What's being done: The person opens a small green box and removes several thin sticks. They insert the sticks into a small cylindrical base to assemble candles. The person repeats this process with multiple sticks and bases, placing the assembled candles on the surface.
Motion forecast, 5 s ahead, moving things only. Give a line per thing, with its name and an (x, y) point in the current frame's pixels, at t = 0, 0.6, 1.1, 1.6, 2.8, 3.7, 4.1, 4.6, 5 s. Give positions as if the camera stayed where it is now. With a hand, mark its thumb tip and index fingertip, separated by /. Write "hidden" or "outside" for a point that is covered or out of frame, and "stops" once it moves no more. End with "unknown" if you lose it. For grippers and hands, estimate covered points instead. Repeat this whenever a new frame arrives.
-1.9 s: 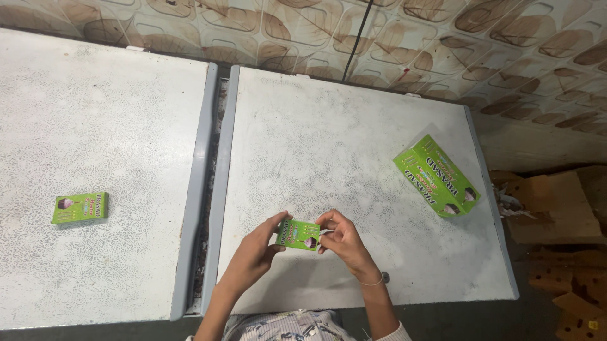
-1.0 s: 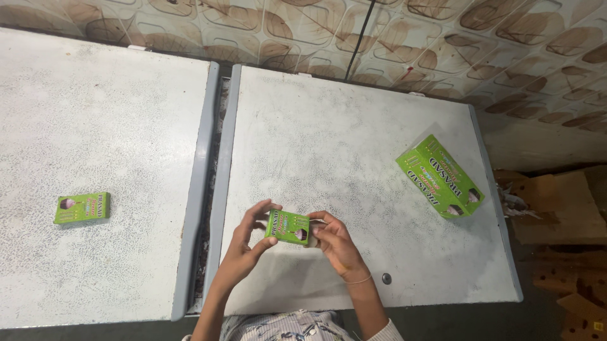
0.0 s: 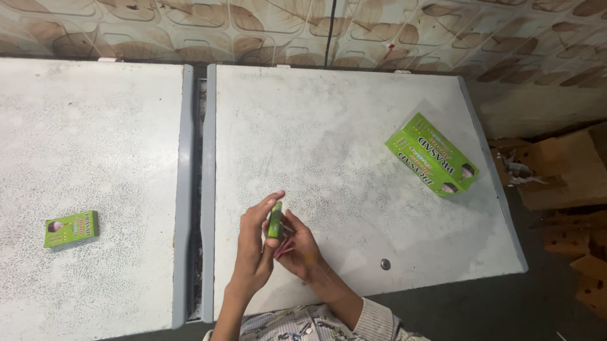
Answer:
small green candle box: (275, 221) (273, 219) (309, 243) (242, 234) (308, 235) (319, 263) (311, 275) (283, 206) (266, 203)
bunch of thin colored candles: (284, 247) (283, 247) (286, 247) (289, 248) hidden hidden hidden (294, 235) (292, 238)
left hand: (277, 233)/(274, 199) (262, 224)/(281, 198) (306, 256)/(318, 230) (206, 254)/(228, 218) (315, 254)/(317, 223) (316, 284)/(320, 235) (308, 297)/(306, 232) (269, 214)/(268, 182) (242, 207)/(256, 189)
right hand: (289, 213)/(274, 217) (289, 217)/(276, 218) (295, 230)/(281, 228) (294, 215)/(289, 220) (307, 204)/(293, 206) (299, 217)/(286, 211) (304, 204)/(292, 207) (304, 202)/(289, 204) (296, 207)/(287, 214)

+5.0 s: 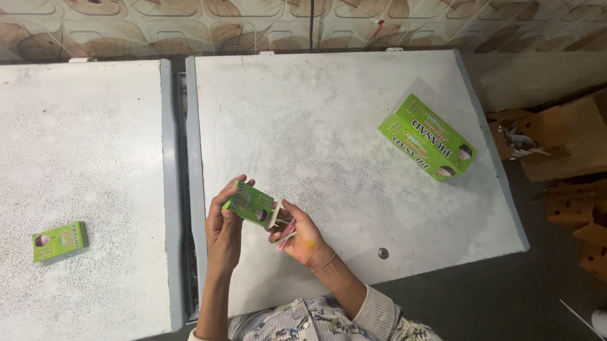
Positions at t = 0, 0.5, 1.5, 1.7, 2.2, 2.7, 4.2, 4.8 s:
small green candle box: (250, 205) (243, 208) (289, 205) (288, 193) (273, 184) (201, 210) (262, 208) (256, 204)
bunch of thin colored candles: (285, 233) (311, 215) hidden hidden hidden (319, 201) stops
left hand: (225, 212)/(239, 190) (224, 211)/(235, 192) (284, 218)/(287, 185) (266, 197)/(274, 167) (260, 195)/(263, 171) (180, 218)/(175, 202) (244, 214)/(242, 187) (229, 209)/(235, 185)
right hand: (287, 201)/(277, 209) (318, 188)/(296, 194) (292, 213)/(289, 196) (301, 207)/(301, 188) (323, 215)/(316, 192) (348, 221)/(339, 208) (290, 220)/(292, 200) (285, 217)/(276, 211)

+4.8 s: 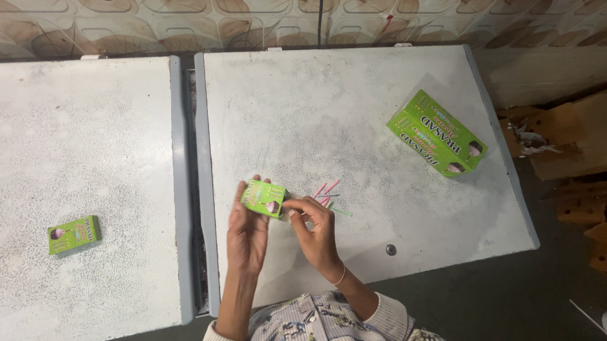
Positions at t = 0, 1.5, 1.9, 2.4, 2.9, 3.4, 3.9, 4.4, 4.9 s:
small green candle box: (264, 198) (200, 193) (250, 205) (244, 205) stops
thin pale blue candle: hidden hidden hidden (295, 227) (313, 211) (297, 228) (288, 217) (271, 195) hidden
left hand: (237, 203)/(243, 180) (195, 198)/(181, 195) (248, 219)/(230, 196) (289, 230)/(286, 223) (283, 224)/(272, 210) (294, 230)/(278, 206) (281, 220)/(263, 196) (248, 222)/(228, 199) (248, 219)/(230, 200)
right hand: (292, 212)/(284, 206) (272, 224)/(274, 223) (303, 216)/(304, 210) (300, 231)/(302, 224) (308, 216)/(303, 209) (302, 229)/(301, 221) (297, 219)/(295, 214) (275, 193)/(270, 188) (272, 203)/(264, 190)

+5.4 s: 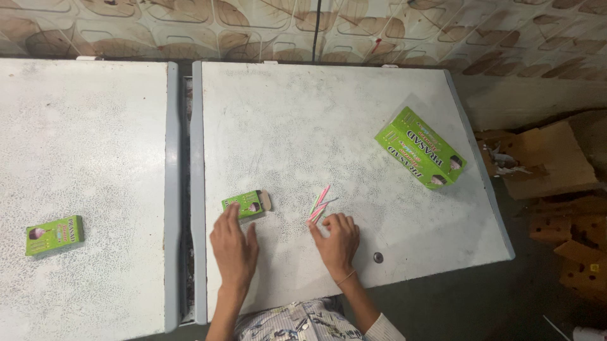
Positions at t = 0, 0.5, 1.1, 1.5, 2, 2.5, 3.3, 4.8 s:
thin pink candle: hidden (327, 220) (321, 221) (311, 227) (327, 223) (326, 224) (325, 224) hidden
left hand: (252, 227)/(235, 205) (284, 237)/(279, 216) (316, 231)/(321, 210) (306, 229)/(302, 218) (310, 227)/(309, 226) (307, 229)/(307, 228) (305, 228)/(305, 226) (237, 217)/(217, 209)
right hand: (310, 225)/(325, 229) (325, 229)/(331, 231) (321, 222)/(327, 212) (317, 236)/(325, 225) (342, 222)/(347, 217) (340, 225)/(343, 218) (337, 225)/(341, 219) (263, 206)/(258, 198)

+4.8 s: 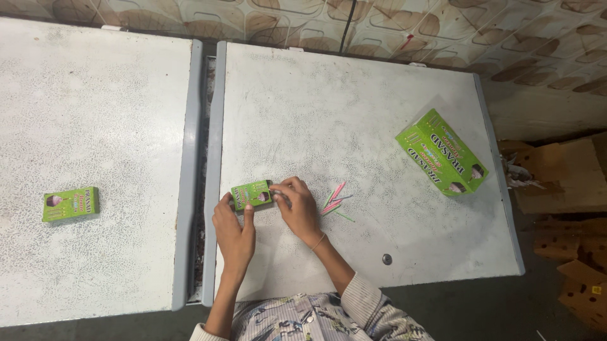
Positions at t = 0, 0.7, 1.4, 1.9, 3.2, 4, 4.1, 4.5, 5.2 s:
thin pink candle: hidden hidden hidden hidden (350, 230) (361, 232) (361, 233) (360, 234) (281, 192)
left hand: (250, 205)/(229, 194) (252, 212)/(239, 182) (253, 214)/(238, 180) (256, 231)/(251, 209) (333, 234)/(337, 229) (345, 238)/(347, 231) (345, 238)/(347, 231) (347, 237)/(348, 229) (258, 233)/(226, 206)
right hand: (276, 196)/(271, 188) (279, 191)/(274, 180) (307, 205)/(304, 190) (335, 222)/(331, 209) (351, 230)/(358, 227) (371, 232)/(374, 226) (372, 234)/(374, 228) (374, 232)/(370, 229) (288, 192)/(290, 188)

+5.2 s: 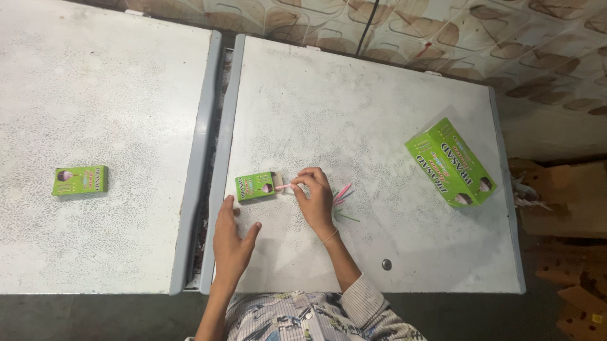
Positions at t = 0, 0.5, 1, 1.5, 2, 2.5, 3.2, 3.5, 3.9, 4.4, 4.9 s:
thin green candle: hidden hidden hidden hidden (324, 231) (321, 223) (287, 178) (271, 178) (270, 179) (270, 178) (274, 174)
left hand: (258, 226)/(228, 197) (256, 223)/(225, 195) (251, 220)/(220, 196) (268, 223)/(258, 201) (319, 235)/(319, 221) (303, 225)/(300, 216) (257, 208)/(242, 189) (248, 207)/(226, 184) (247, 207)/(225, 185) (247, 208)/(226, 186) (255, 199)/(240, 169)
right hand: (291, 188)/(294, 183) (274, 185)/(274, 181) (321, 196)/(317, 184) (331, 218)/(331, 214) (326, 228)/(333, 228) (332, 226)/(347, 212) (287, 184)/(280, 169) (278, 181)/(277, 178) (283, 181)/(276, 177) (270, 185)/(266, 164) (273, 184)/(276, 168)

